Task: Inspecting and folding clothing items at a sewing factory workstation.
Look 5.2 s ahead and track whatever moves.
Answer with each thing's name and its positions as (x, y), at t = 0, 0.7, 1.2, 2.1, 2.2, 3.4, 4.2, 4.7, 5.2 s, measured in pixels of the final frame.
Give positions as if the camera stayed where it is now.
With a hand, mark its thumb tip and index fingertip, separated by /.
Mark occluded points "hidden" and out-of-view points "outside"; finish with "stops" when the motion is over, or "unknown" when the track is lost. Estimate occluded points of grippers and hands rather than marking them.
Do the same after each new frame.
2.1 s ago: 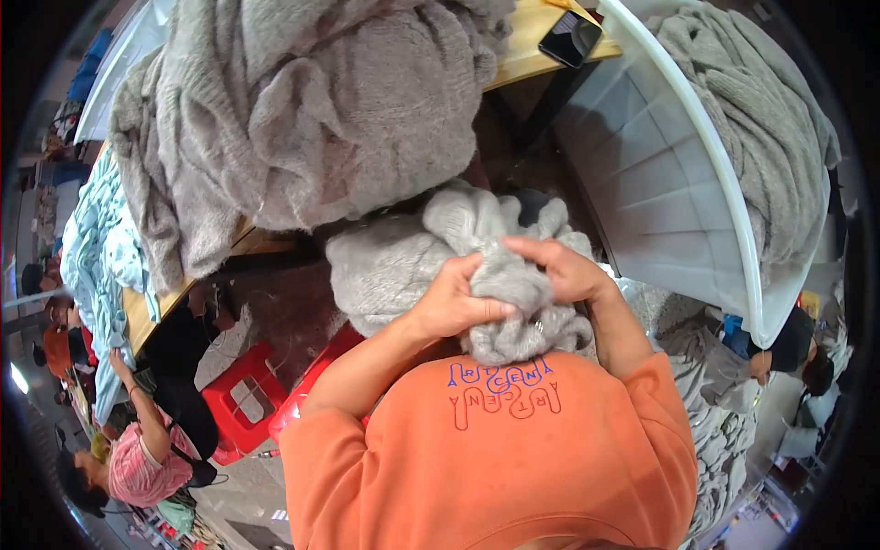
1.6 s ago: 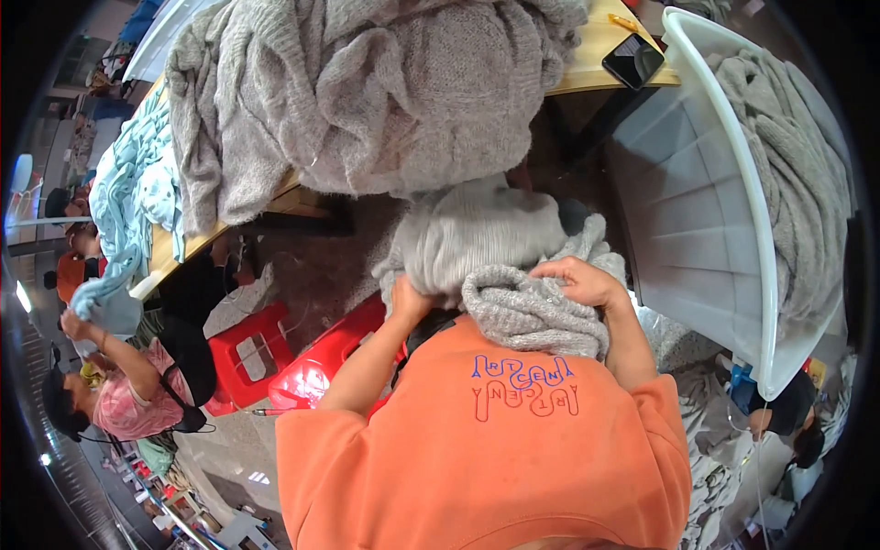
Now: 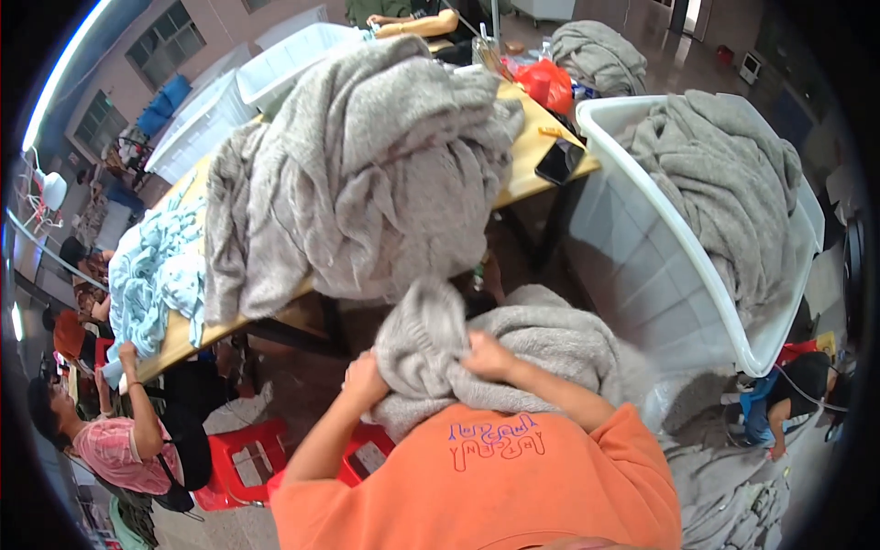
grey knit cardigan: (481, 351) (486, 313) (484, 312) (484, 294) (483, 295) (482, 294) (439, 313) (458, 307) (486, 310)
left hand: (386, 376)/(383, 358) (441, 311)/(421, 283) (425, 304)/(430, 298) (453, 314)/(453, 311) (454, 315)/(453, 313) (458, 320)/(459, 318) (463, 320)/(462, 317) (459, 328)/(456, 322) (472, 318)/(470, 316)
right hand: (454, 354)/(451, 343) (487, 321)/(477, 308) (498, 306)/(484, 281) (482, 332)/(477, 316) (480, 335)/(476, 317) (475, 330)/(471, 323) (483, 321)/(470, 315) (482, 313)/(469, 303) (513, 276)/(516, 268)

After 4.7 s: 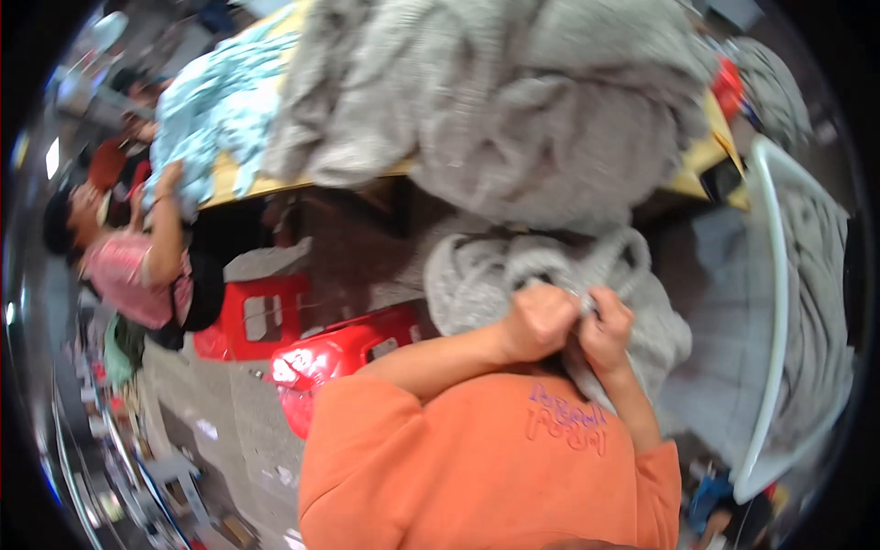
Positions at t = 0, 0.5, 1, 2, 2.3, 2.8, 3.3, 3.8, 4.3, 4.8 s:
grey knit cardigan: (577, 289) (600, 305) (612, 298) (616, 296) (616, 302) (630, 298) (623, 296) (618, 293) (620, 297) (625, 292)
left hand: (569, 313)/(571, 307) (581, 303)/(580, 299) (580, 299)/(571, 306) (578, 291)/(579, 293) (565, 263)/(574, 261) (554, 263)/(553, 270) (594, 307)/(589, 314) (577, 317)/(584, 307) (581, 312)/(591, 309) (587, 312)/(597, 310)
right hand: (595, 305)/(590, 291) (642, 286)/(650, 280) (581, 311)/(584, 317) (584, 304)/(582, 312) (623, 304)/(640, 292) (635, 331)/(637, 306) (600, 330)/(604, 319) (599, 328)/(597, 317) (595, 334)/(595, 316) (595, 323)/(605, 316)

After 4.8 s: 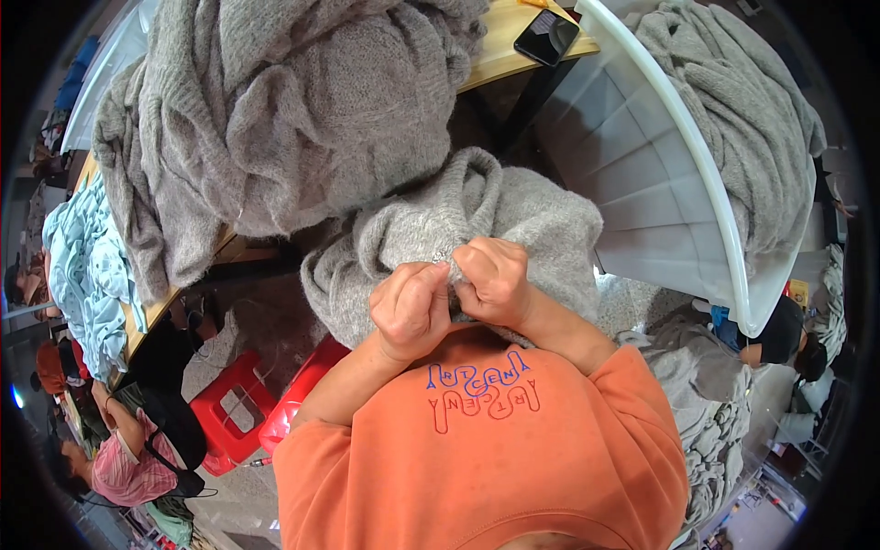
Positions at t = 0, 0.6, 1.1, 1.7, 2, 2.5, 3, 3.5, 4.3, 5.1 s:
grey knit cardigan: (470, 224) (489, 220) (497, 220) (488, 223) (487, 224) (490, 228) (489, 228) (486, 231) (482, 233) (495, 232)
left hand: (437, 270)/(441, 265) (451, 226)/(454, 212) (479, 241)/(480, 230) (452, 253)/(453, 258) (435, 257)/(441, 260) (412, 247)/(420, 245) (466, 255)/(463, 268) (456, 257)/(454, 266) (448, 255)/(449, 262) (442, 275)/(440, 281)
right hand: (460, 272)/(462, 262) (525, 229)/(539, 220) (480, 251)/(471, 239) (466, 255)/(476, 263) (472, 260)/(480, 259) (513, 222)/(509, 199) (488, 288)/(480, 280) (498, 275)/(491, 264) (476, 286)/(470, 278) (458, 287)/(461, 293)

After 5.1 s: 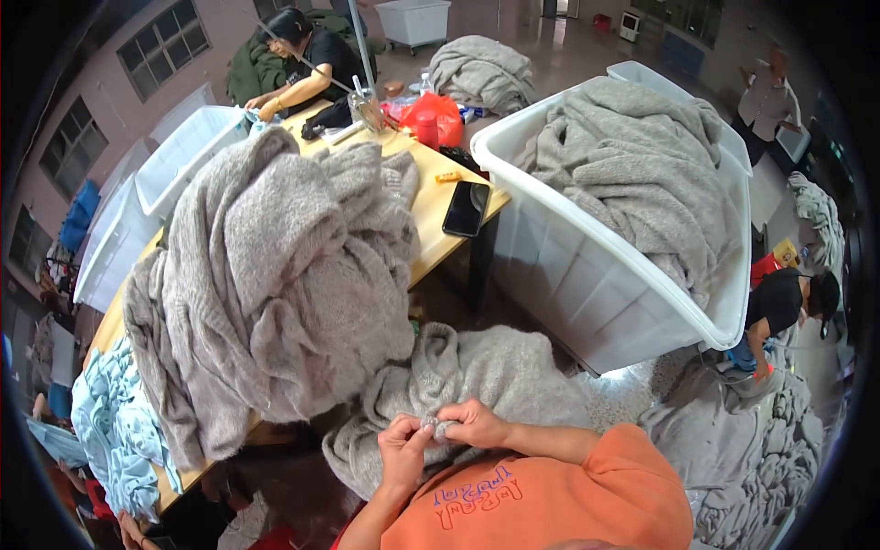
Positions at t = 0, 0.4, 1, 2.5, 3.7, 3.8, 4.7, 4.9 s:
grey knit cardigan: (461, 385) (459, 378) (457, 382) (440, 385) (546, 362) (538, 363) (474, 399) (456, 386)
left hand: (429, 427)/(429, 432) (427, 422)/(420, 427) (416, 411)/(416, 418) (439, 418)/(436, 413) (528, 267)/(539, 255) (552, 264)/(562, 254) (413, 384)/(409, 376) (430, 398)/(434, 389)
right hand: (444, 433)/(448, 437) (439, 420)/(436, 424) (457, 419)/(444, 412) (456, 410)/(443, 405) (646, 316)/(645, 282) (667, 315)/(664, 279) (502, 342)/(490, 341) (480, 351)/(471, 341)

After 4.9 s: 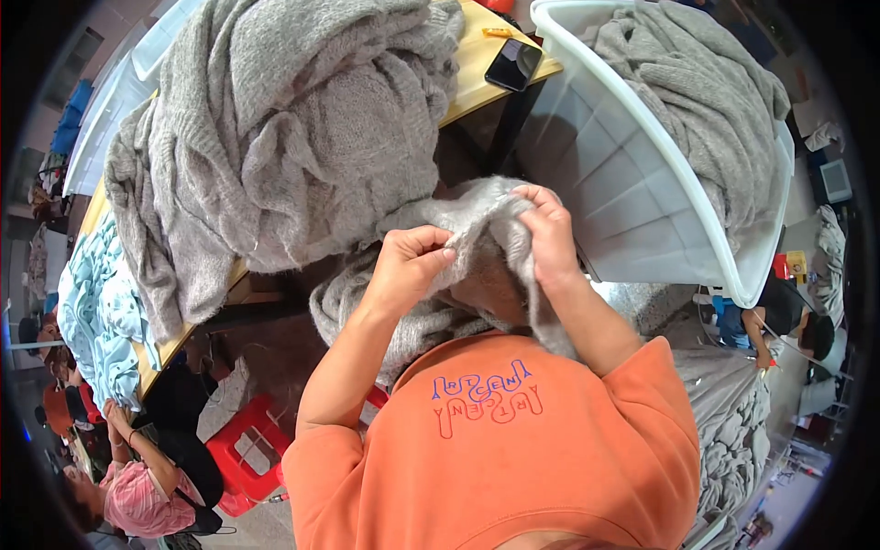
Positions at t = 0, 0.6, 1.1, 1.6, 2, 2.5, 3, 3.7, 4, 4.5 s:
grey knit cardigan: (484, 247) (487, 238) (486, 237) (486, 246) (512, 236) (529, 248) (506, 242) (482, 247) (474, 244) (509, 249)
left hand: (452, 256)/(458, 246) (457, 256)/(458, 265) (454, 252)/(457, 256) (413, 261)/(420, 263) (466, 276)/(454, 283) (460, 282)/(458, 277) (443, 283)/(444, 277) (451, 284)/(461, 278) (453, 288)/(460, 281) (529, 237)/(528, 195)
right hand: (517, 213)/(509, 199) (475, 260)/(483, 261) (472, 262)/(476, 262) (532, 276)/(519, 261) (512, 309)/(502, 293) (479, 299)/(491, 298) (473, 283)/(468, 274) (478, 288)/(479, 282) (487, 268)/(476, 246) (464, 310)/(456, 301)

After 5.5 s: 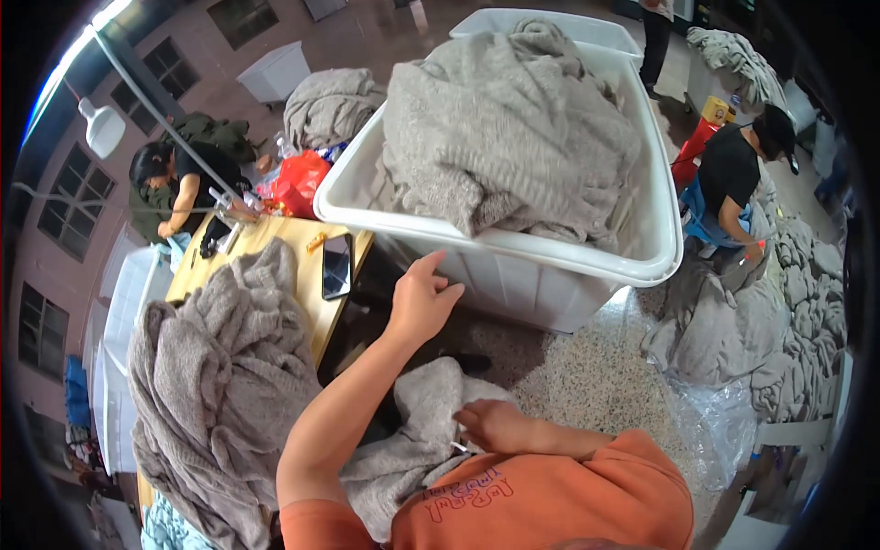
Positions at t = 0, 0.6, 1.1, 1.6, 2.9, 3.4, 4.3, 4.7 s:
grey knit cardigan: (419, 433) (404, 459) (399, 464) (346, 475) (381, 471) (352, 503) (236, 474) (359, 520)
left hand: (455, 285)/(440, 253) (391, 504)/(364, 490) (357, 499)/(339, 492) (302, 545)/(303, 539) (435, 493)/(423, 494) outside unknown
right hand: (466, 436)/(464, 423) (469, 413)/(456, 403) (446, 402)/(435, 403) (467, 354)/(454, 351) (453, 469)/(445, 460) (375, 444)/(374, 439) (538, 379)/(556, 282) (391, 460)/(366, 435)

